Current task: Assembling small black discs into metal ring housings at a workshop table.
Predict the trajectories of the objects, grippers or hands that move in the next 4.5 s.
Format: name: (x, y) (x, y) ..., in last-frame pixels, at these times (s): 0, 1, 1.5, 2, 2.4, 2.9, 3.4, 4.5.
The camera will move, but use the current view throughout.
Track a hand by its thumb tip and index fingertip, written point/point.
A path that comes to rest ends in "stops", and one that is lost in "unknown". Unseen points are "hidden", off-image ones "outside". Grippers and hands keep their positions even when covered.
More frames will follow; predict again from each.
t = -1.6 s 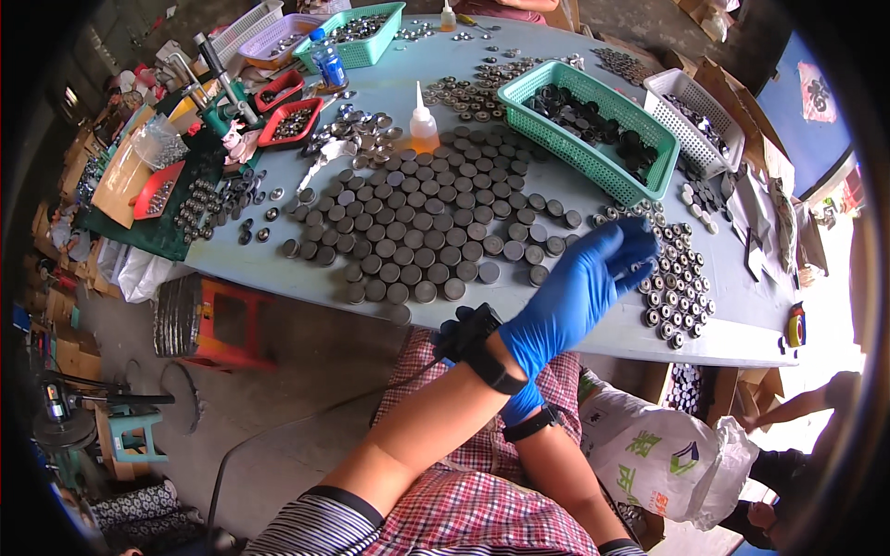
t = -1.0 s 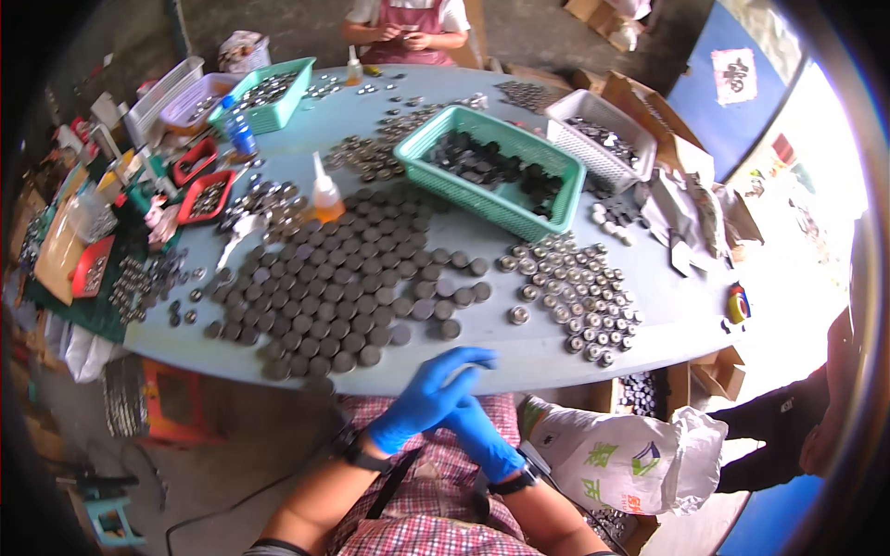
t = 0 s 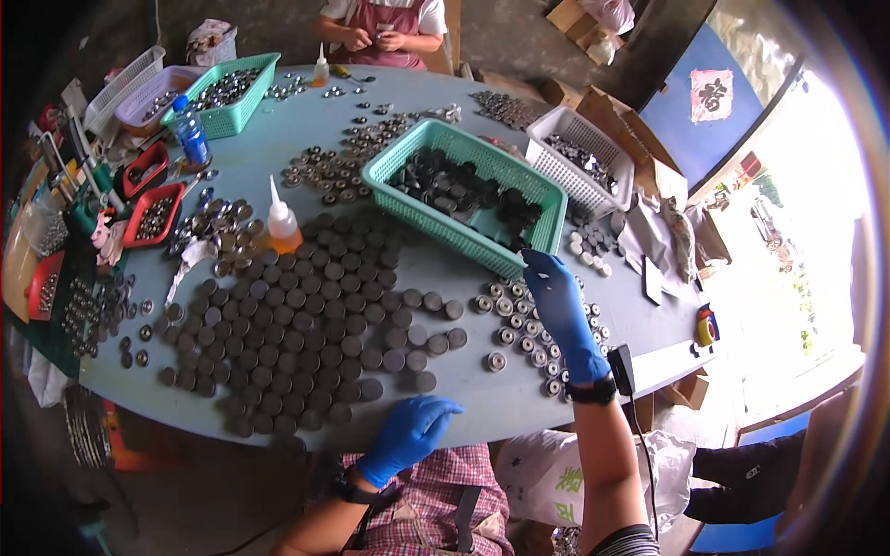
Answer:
small handful of black discs: hidden (452, 218) (498, 373) (483, 398) (490, 401) (493, 413) (477, 415) hidden
black disc cap: hidden hidden hidden hidden hidden hidden (491, 407) (493, 362)
left hand: (449, 417)/(458, 412) (449, 424)/(462, 417) (469, 381)/(473, 348) (471, 416)/(477, 381) (479, 422)/(484, 383) (474, 429)/(495, 398) (459, 422)/(477, 400) (464, 443)/(482, 423)
right hand: (526, 274)/(526, 257) (451, 229)/(446, 215) (496, 381)/(499, 366) (469, 416)/(492, 377) (478, 426)/(501, 385) (494, 430)/(497, 400) (484, 421)/(490, 407) (497, 365)/(499, 357)

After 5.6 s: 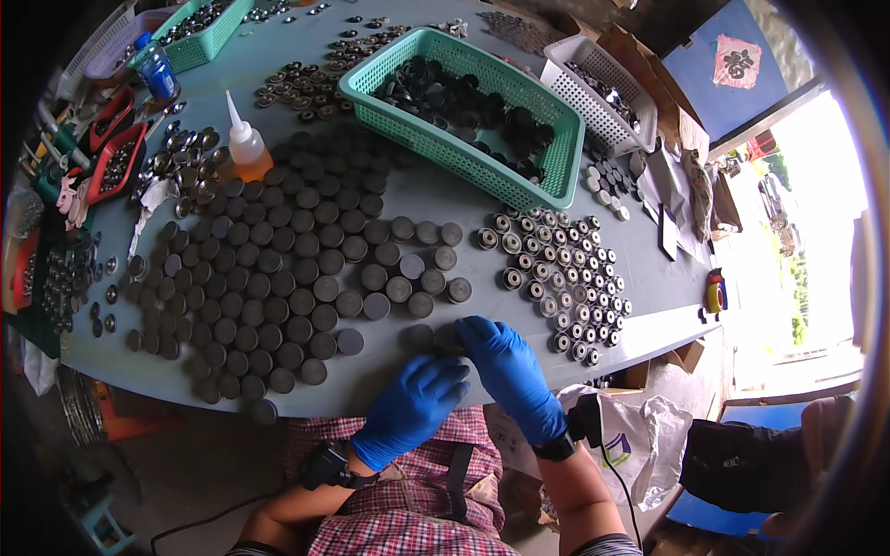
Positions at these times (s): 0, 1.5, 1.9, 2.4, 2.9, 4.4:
large green basket of black discs: (464, 115) (464, 115) (464, 115) (466, 113) (466, 87) (467, 85)
small handful of black discs: (448, 381) (442, 356) (435, 354) (425, 350) stops
right hand: (473, 352)/(462, 329) (442, 311)/(471, 262) (401, 253)/(419, 209) (557, 196)/(537, 203) (571, 120)/(560, 126) (476, 185)/(486, 147)

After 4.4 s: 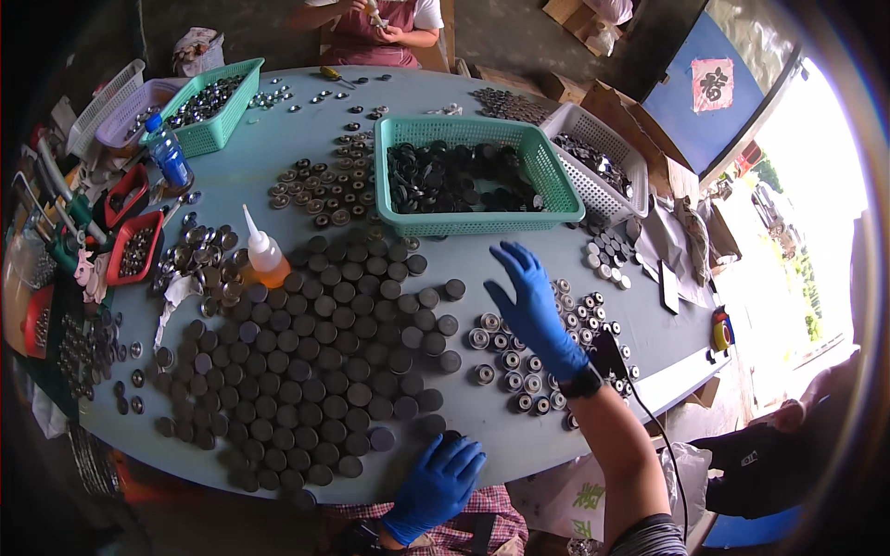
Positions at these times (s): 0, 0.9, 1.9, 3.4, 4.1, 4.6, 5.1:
large handful of black discs: hidden (446, 190) (448, 425) (426, 457) (435, 458) (431, 457) (440, 455)
black disc cap: hidden hidden hidden (493, 371) (454, 383) stops
left hand: (473, 478)/(479, 459) (481, 483)/(486, 464) (407, 425)/(439, 403) (399, 447)/(422, 426) (408, 444)/(434, 421) (403, 445)/(428, 421) (413, 441)/(439, 419)
right hand: (488, 286)/(495, 249) (442, 207)/(445, 190) (425, 450)/(436, 422) (495, 383)/(497, 362) (462, 392)/(461, 370) (468, 393)/(460, 376) (459, 391)/(458, 370)

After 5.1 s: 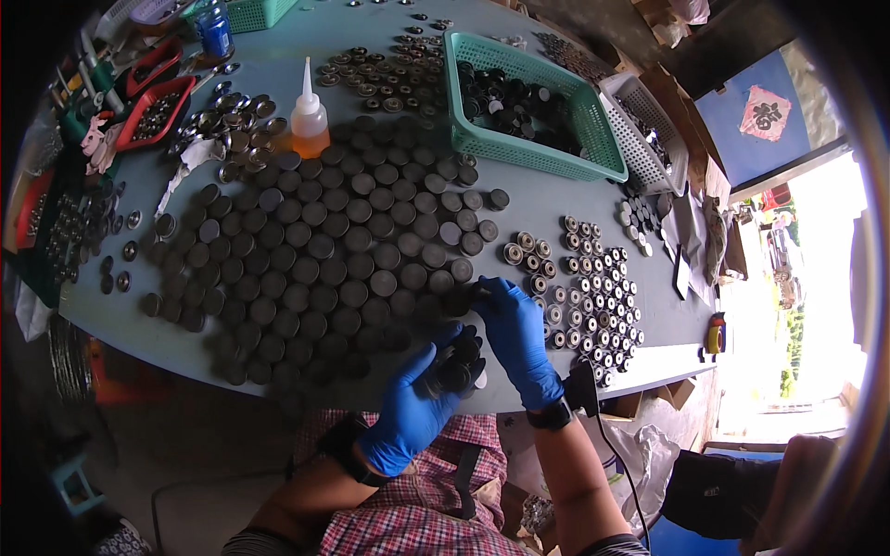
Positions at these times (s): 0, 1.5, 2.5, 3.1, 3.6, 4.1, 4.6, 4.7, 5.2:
large handful of black discs: (449, 367) (435, 370) (431, 371) (428, 370) (432, 371) (440, 376) stops
black disc cap: hidden hidden hidden (526, 294) (518, 233) (502, 240) hidden hidden hidden
left hand: (424, 347)/(454, 328) (414, 351)/(444, 335) (413, 347)/(444, 323) (404, 347)/(437, 329) (413, 351)/(445, 334) (424, 351)/(456, 332) stops
right hand: (476, 304)/(479, 282) (505, 255)/(515, 249) (462, 373)/(463, 352) (518, 302)/(524, 278) (522, 242)/(522, 231) (500, 256)/(502, 229) (473, 375)/(472, 347) (463, 384)/(462, 354) (481, 370)/(483, 350)

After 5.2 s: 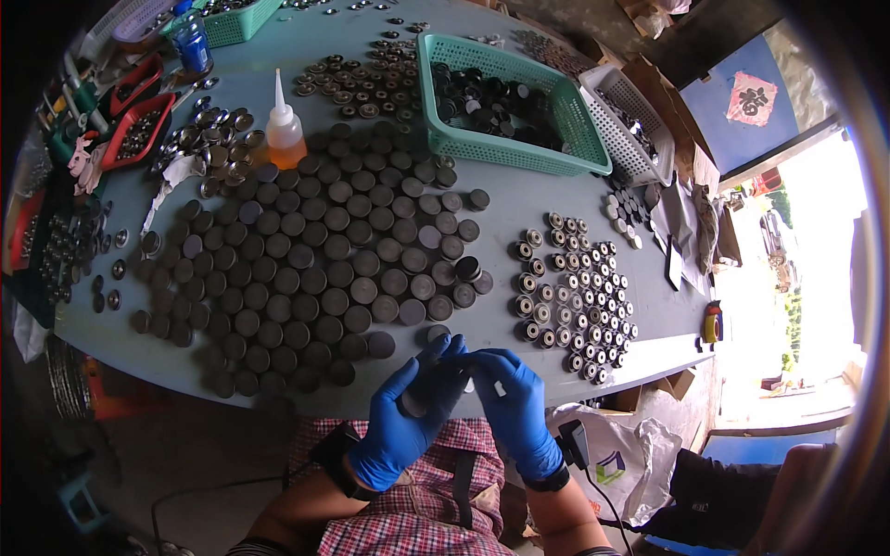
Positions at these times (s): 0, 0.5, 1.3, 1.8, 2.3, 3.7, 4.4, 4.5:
large handful of black discs: (427, 388) (412, 385) (407, 386) (400, 396) (413, 394) (413, 407) stops
black disc cap: hidden (496, 349) (536, 231) (524, 215) stops
black disc cap: hidden hidden hidden hidden hidden (528, 365) (516, 330) (514, 328)
left hand: (411, 361)/(444, 339) (397, 355)/(431, 331) (394, 357)/(428, 337) (387, 363)/(422, 341) (403, 365)/(436, 340) (411, 372)/(437, 347) (402, 365)/(431, 343) unknown
right hand: (472, 375)/(472, 354) (495, 359)/(496, 334) (531, 238)/(534, 233) (493, 248)/(504, 236) (492, 266)/(498, 248) (522, 372)/(528, 359) (516, 342)/(524, 320) (514, 338)/(521, 318)

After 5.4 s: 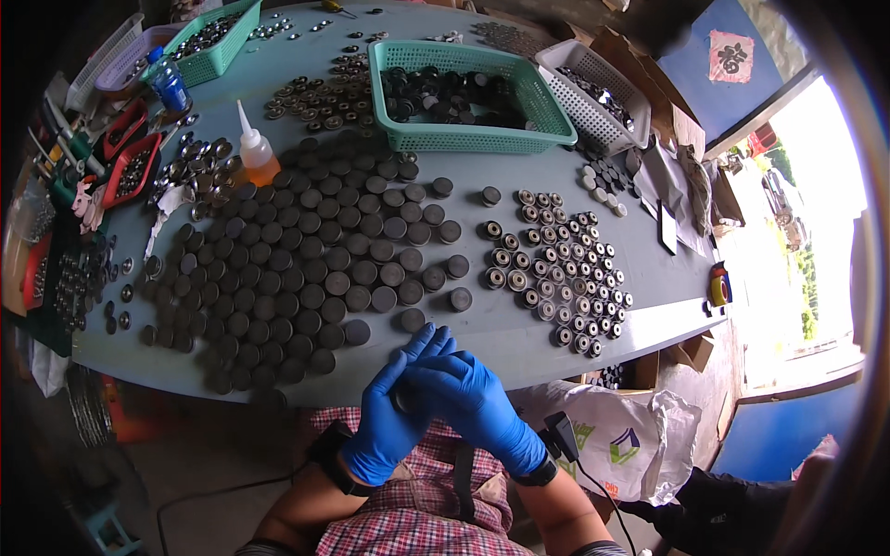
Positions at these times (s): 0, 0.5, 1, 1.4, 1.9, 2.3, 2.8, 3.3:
large handful of black discs: (405, 396) (395, 391) (388, 384) (384, 384) (385, 383) (378, 384) (397, 392) (421, 402)
black disc cap: hidden (500, 331) (502, 325) (499, 316) (511, 288) (486, 288) (466, 279) (482, 285)
left hand: (399, 355)/(429, 327) (388, 351)/(419, 328) (377, 344)/(409, 324) (373, 346)/(404, 323) (372, 345)/(402, 325) (365, 344)/(393, 325) (389, 350)/(418, 330) (416, 364)/(450, 345)
right hand: (430, 392)/(416, 368) (505, 338)/(503, 328) (506, 337)/(504, 316) (498, 330)/(497, 310) (505, 300)/(507, 281) (483, 295)/(487, 284) (466, 291)/(470, 281) (434, 408)/(432, 378)

